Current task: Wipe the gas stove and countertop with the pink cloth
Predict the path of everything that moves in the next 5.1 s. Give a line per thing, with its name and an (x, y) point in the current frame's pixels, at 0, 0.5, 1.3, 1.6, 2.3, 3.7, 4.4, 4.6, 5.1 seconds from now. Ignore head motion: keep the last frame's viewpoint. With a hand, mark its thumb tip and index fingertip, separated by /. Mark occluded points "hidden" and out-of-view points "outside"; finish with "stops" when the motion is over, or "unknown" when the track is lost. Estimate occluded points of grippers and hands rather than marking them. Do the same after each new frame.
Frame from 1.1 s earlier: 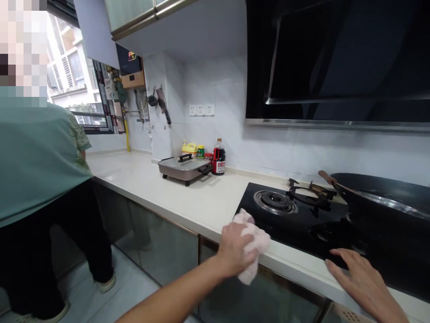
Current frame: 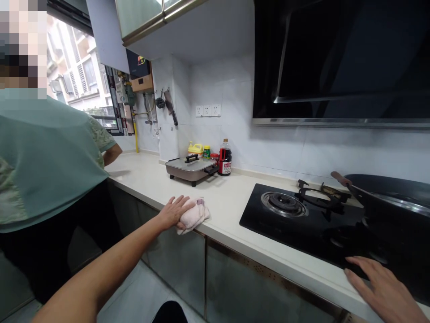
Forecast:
pink cloth: (193, 215) (232, 231) (297, 266) (292, 257) outside outside (380, 239) (354, 226) (311, 214)
left hand: (183, 228)/(194, 206) (230, 251)/(232, 230) (293, 275)/(299, 252) (240, 211)/(240, 210) (240, 213)/(237, 215) (242, 217)/(239, 219) stops
right hand: (347, 270)/(345, 262) (346, 265)/(343, 259) (302, 275)/(301, 249) (260, 269)/(263, 233) outside outside (379, 234)/(365, 225) (357, 225)/(346, 216) (313, 214)/(307, 211)

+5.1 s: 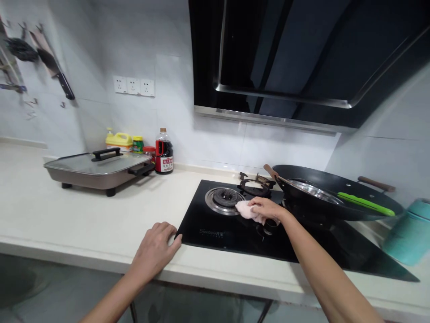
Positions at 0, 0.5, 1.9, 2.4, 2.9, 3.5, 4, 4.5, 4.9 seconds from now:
pink cloth: (250, 211) (237, 232) hidden (277, 210) (295, 220) (322, 255) (263, 250) (180, 249) (252, 258)
left hand: (179, 235)/(176, 239) (178, 235)/(175, 239) (176, 232)/(174, 238) (174, 232)/(173, 237) (173, 231)/(173, 238) (177, 235)/(177, 239) (178, 234)/(177, 238) (172, 225)/(170, 238) (171, 227)/(172, 233)
right hand: (251, 211)/(247, 208) (239, 249)/(229, 237) unknown

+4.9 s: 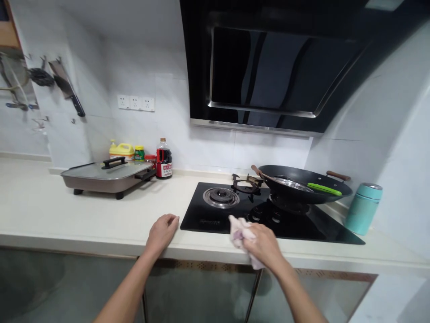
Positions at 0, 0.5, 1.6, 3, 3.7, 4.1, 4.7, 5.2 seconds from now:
pink cloth: (244, 238) (334, 243) (224, 225) (280, 239) (285, 213) (318, 231) (300, 225) (265, 206)
right hand: (246, 241)/(242, 237) (327, 236)/(336, 239) (228, 213)/(226, 209) (275, 234)/(274, 234) (278, 204)/(275, 203) (314, 227)/(313, 223) (295, 222)/(294, 219) (267, 209)/(262, 205)

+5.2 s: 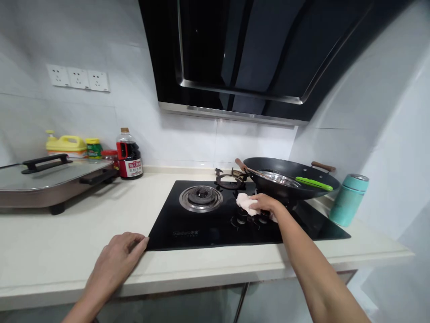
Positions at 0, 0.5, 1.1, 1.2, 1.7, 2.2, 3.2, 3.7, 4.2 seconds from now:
pink cloth: (251, 205) (252, 209) (234, 200) (226, 204) (214, 222) (293, 232) hidden hidden hidden
right hand: (253, 208)/(248, 204) (254, 221)/(249, 214) (226, 208)/(226, 203) (222, 213)/(222, 207) (210, 237)/(212, 226) (290, 235)/(290, 231) unknown

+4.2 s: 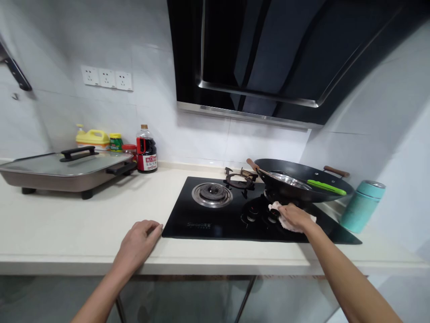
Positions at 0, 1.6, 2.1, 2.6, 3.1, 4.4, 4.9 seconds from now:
pink cloth: hidden (294, 240) (336, 258) (220, 271) (302, 253) (208, 263) (250, 265)
left hand: (161, 227)/(161, 232) (160, 226)/(161, 232) (163, 225)/(162, 231) (162, 226)/(161, 232) (162, 227)/(162, 232) (211, 286)/(211, 243) (264, 279)/(263, 259)

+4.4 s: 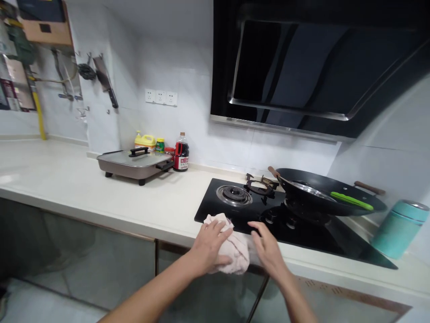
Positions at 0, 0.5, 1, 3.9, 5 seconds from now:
pink cloth: (229, 245) (265, 256) (211, 243) (209, 198) (259, 214)
left hand: (231, 263)/(233, 230) (278, 270)/(278, 253) (214, 262)/(217, 236) (214, 196)/(212, 192) (269, 223)/(265, 210)
right hand: (253, 231)/(248, 224) (281, 229)/(274, 230) (273, 235)/(271, 237) unknown

